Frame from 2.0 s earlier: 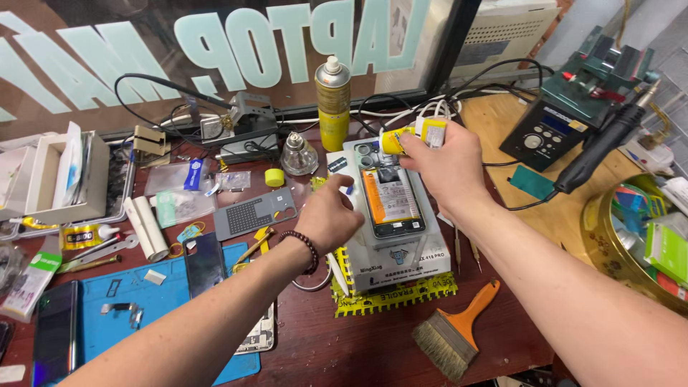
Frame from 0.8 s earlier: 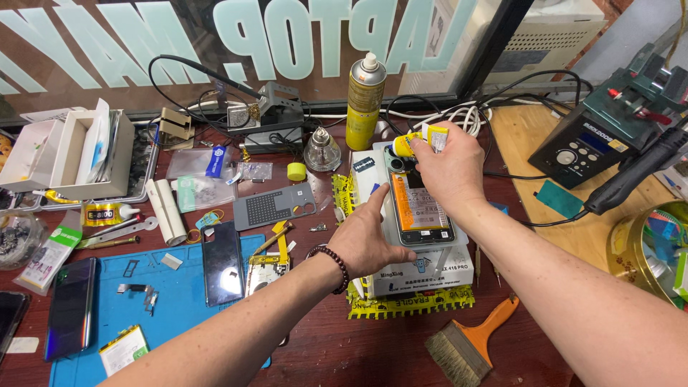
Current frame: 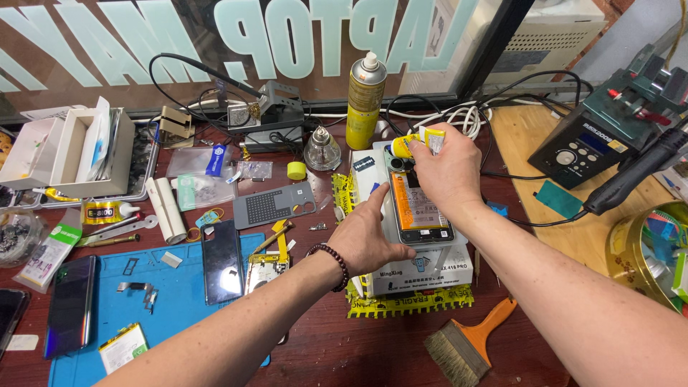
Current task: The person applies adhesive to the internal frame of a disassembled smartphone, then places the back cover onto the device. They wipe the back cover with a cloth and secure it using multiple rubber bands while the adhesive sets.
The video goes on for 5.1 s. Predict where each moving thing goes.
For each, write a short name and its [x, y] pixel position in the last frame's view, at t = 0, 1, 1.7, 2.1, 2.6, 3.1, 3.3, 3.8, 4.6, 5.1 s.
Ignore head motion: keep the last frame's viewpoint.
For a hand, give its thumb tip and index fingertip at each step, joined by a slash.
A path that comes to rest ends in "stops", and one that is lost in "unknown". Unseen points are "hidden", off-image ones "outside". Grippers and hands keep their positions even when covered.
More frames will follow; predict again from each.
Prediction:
yellow glue tube with blue nozzle: [417, 142] [418, 153] [414, 162] [422, 164] [426, 173] [431, 185] [430, 191] [433, 198] stops
right hand: [414, 144]/[422, 137] [416, 152]/[421, 146] [412, 161]/[417, 153] [421, 165]/[426, 156] [425, 174]/[430, 166] [429, 185]/[434, 178] [428, 190]/[433, 181] [432, 199]/[439, 188] stops

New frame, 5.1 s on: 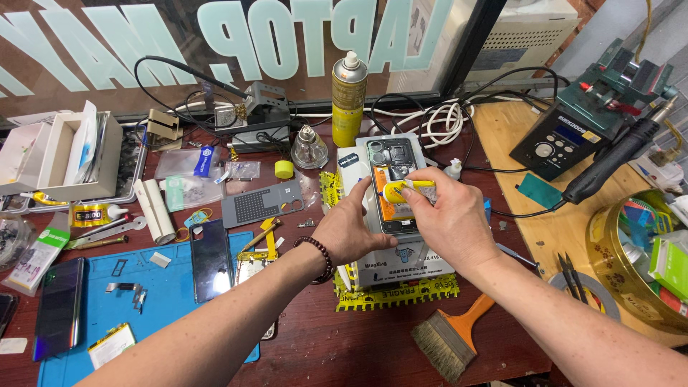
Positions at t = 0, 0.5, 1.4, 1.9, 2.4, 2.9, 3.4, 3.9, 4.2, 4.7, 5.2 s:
yellow glue tube with blue nozzle: [407, 190] [402, 187] [404, 191] [405, 198] [409, 199] [408, 209] [414, 209] [419, 207] [422, 204] [430, 205] [441, 206]
left hand: [396, 248]/[364, 176] [393, 245]/[362, 174] [391, 241]/[362, 172] [389, 242]/[374, 172] [391, 239]/[376, 169] [390, 247]/[375, 177] [393, 240]/[378, 171] [393, 242]/[378, 172] [393, 241]/[378, 172] [391, 245]/[378, 176] [389, 248]/[375, 179]
right hand: [406, 192]/[410, 181] [400, 188]/[405, 176] [403, 194]/[407, 181] [404, 199]/[407, 187] [407, 200]/[410, 189] [405, 213]/[410, 201] [410, 210]/[415, 199] [417, 208]/[417, 197] [419, 204]/[417, 197] [425, 208]/[423, 204] [436, 208]/[433, 206]

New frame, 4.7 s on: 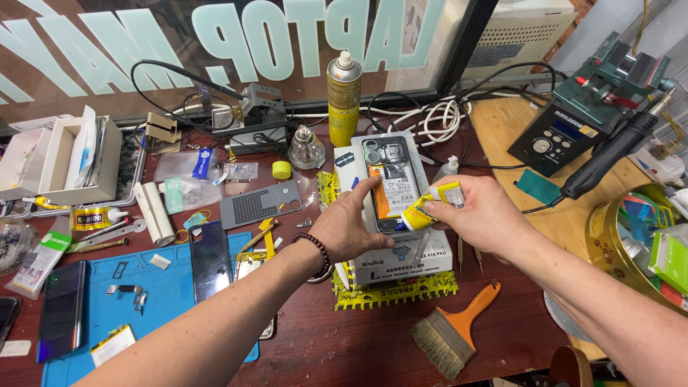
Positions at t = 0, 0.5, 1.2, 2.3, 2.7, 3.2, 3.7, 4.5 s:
yellow glue tube with blue nozzle: [431, 205] [443, 206] [457, 195] [450, 181] [440, 172] [436, 163] [432, 157] [527, 103]
left hand: [391, 248]/[376, 175] [388, 251]/[374, 179] [387, 242]/[373, 172] [386, 240]/[371, 170] [384, 237]/[370, 168] [386, 236]/[370, 166] [384, 235]/[368, 165] [344, 184]/[336, 191]
right hand: [426, 208]/[424, 204] [437, 208]/[434, 205] [453, 197]/[447, 193] [444, 183]/[443, 181] [437, 175]/[431, 169] [431, 169]/[427, 160] [426, 161]/[426, 149] [541, 93]/[518, 94]

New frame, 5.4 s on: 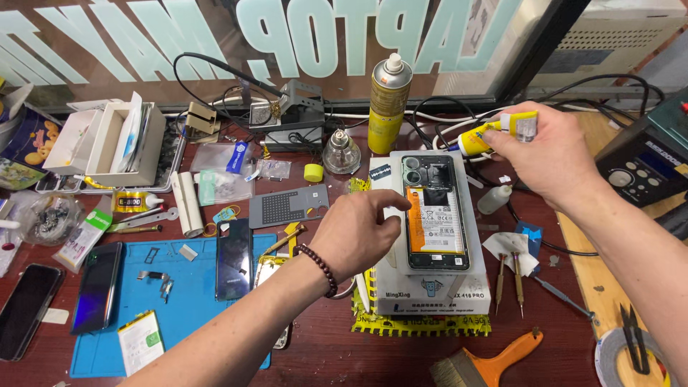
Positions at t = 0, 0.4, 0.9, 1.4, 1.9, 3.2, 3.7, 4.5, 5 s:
yellow glue tube with blue nozzle: [492, 132] [433, 139] [437, 121] [461, 112] [489, 124] [531, 134] [533, 150] [545, 171] [593, 102]
left hand: [390, 222]/[404, 210] [377, 235]/[383, 220] [403, 219]/[405, 205] [422, 205]/[421, 193] [440, 219]/[436, 206] [468, 214]/[464, 200] [467, 222]/[463, 209] [474, 232]/[470, 218] [442, 148]/[440, 154]
right hand: [488, 135]/[492, 125] [426, 143]/[430, 131] [431, 123]/[432, 116] [456, 115]/[460, 106] [483, 126]/[487, 115] [529, 136]/[532, 124] [529, 151]/[533, 141] [542, 174]/[547, 162] [615, 92]/[583, 92]

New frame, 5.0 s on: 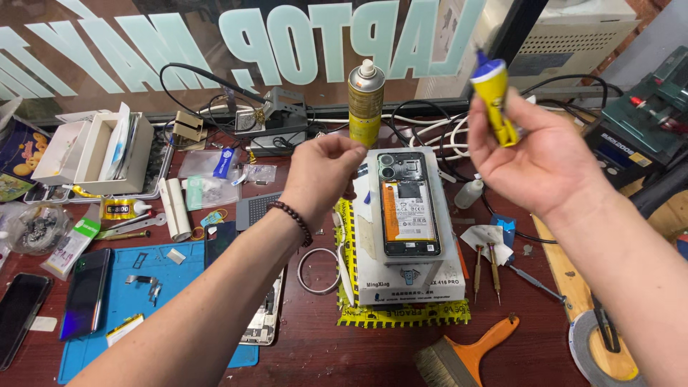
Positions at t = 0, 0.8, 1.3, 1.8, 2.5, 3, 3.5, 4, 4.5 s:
yellow glue tube with blue nozzle: [495, 102] [396, 169] [344, 150] [336, 136] [336, 125] [333, 132] [332, 144] [337, 156] [340, 172]
left hand: [364, 150]/[365, 156] [337, 215]/[347, 205] [312, 212]/[327, 184] [311, 202]/[327, 178] [314, 194]/[330, 172] [312, 190]/[330, 169] stops
right hand: [511, 92]/[486, 93] [389, 170]/[393, 160] [340, 152]/[350, 142] [333, 138]/[341, 127] [334, 125]/[341, 116] [331, 132]/[337, 121] [330, 143]/[337, 133] [334, 157]/[342, 146] [337, 173]/[345, 161]

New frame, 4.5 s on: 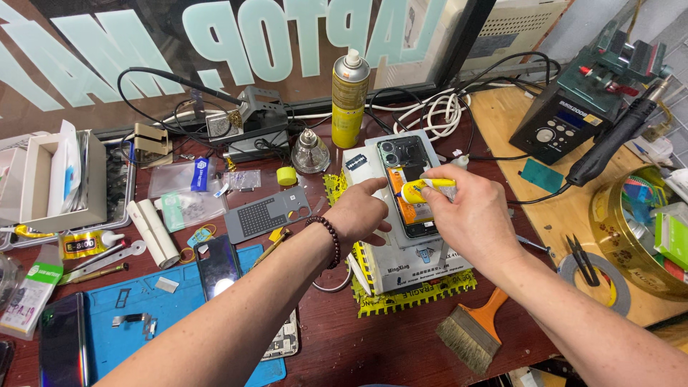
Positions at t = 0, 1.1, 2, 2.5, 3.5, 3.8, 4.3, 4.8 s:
yellow glue tube with blue nozzle: [427, 190] [444, 210] [455, 208] [471, 198] [499, 160] [501, 120] [460, 101] [432, 102]
left hand: [380, 213]/[387, 182] [384, 208]/[387, 175] [385, 202]/[386, 171] [384, 201]/[386, 169] [387, 188]/[389, 167] [378, 174]/[382, 171] [369, 181]/[372, 179] [368, 182]/[370, 181]
right hand: [427, 191]/[429, 177] [444, 213]/[444, 197] [450, 211]/[445, 200] [466, 202]/[458, 192] [496, 163]/[486, 160] [496, 120]/[488, 115] [454, 104]/[453, 96] [427, 107]/[426, 99]

